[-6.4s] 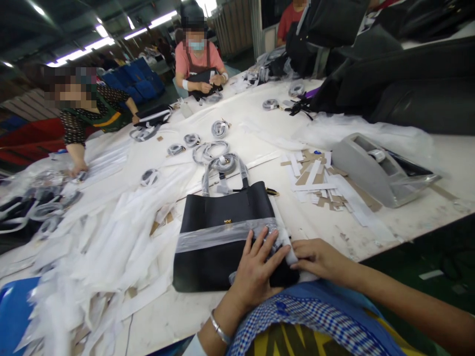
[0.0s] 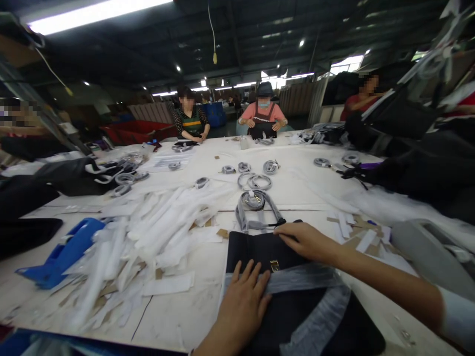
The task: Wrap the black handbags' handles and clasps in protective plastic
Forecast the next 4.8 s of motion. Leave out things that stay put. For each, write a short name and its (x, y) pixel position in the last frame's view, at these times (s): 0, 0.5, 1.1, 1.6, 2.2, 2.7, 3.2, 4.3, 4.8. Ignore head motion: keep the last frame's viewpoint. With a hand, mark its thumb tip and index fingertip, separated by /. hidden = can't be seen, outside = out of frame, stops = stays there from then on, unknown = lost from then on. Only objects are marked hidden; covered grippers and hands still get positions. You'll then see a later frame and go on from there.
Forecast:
black handbag with gold clasp: (288, 292) (283, 285) (282, 287) (288, 290) (289, 292) (291, 290) (293, 288) (292, 293) (310, 288)
translucent plastic wrap strip: (293, 278) (289, 280) (289, 277) (295, 277) (294, 285) (296, 279) (297, 270) (321, 284) (334, 275)
left hand: (271, 295)/(272, 271) (271, 298)/(271, 271) (256, 272)/(253, 251) (272, 272)/(276, 251) (276, 272)/(280, 268) (274, 266)/(270, 269) (266, 266)/(269, 245) (323, 272)/(322, 257) (346, 269)/(340, 261)
right hand: (282, 237)/(274, 238) (259, 223)/(263, 219) (263, 239)/(259, 225) (279, 255)/(270, 254) (301, 277)/(284, 283) (302, 270)/(295, 265) (313, 262)/(301, 249) (362, 289)/(354, 271) (364, 281)/(348, 273)

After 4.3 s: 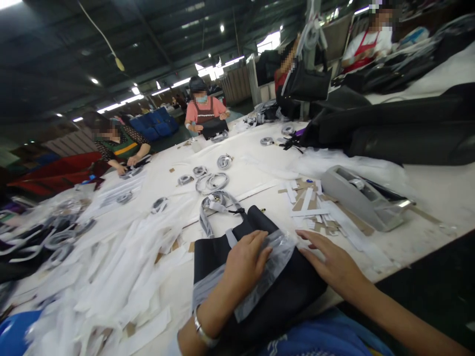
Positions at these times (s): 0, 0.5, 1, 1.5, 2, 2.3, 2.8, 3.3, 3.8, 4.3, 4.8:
black handbag with gold clasp: (252, 280) (264, 268) (276, 256) (278, 254) (278, 254) (276, 252) (272, 249) (276, 242) (276, 233) stops
translucent plastic wrap strip: (271, 259) (279, 247) (282, 241) (285, 239) (286, 240) (287, 241) (290, 240) (294, 234) (296, 230) (295, 230) (285, 227)
left hand: (269, 249)/(269, 234) (289, 235)/(285, 229) (298, 230)/(289, 228) (304, 233)/(290, 228) (308, 230)/(294, 229) (309, 229)/(295, 228) (301, 229)/(291, 224) (306, 225)/(290, 221) (303, 225)/(293, 222) (305, 226)/(298, 226) (309, 227)/(297, 230)
right hand: (302, 246)/(297, 232) (302, 239)/(294, 235) (301, 261)/(293, 247) (300, 261)/(289, 249) (295, 267)/(294, 270) (294, 270)/(293, 270) (291, 271)/(293, 270) (305, 263)/(298, 257) (312, 247)/(298, 242) (312, 246)/(296, 243) (309, 250)/(295, 250)

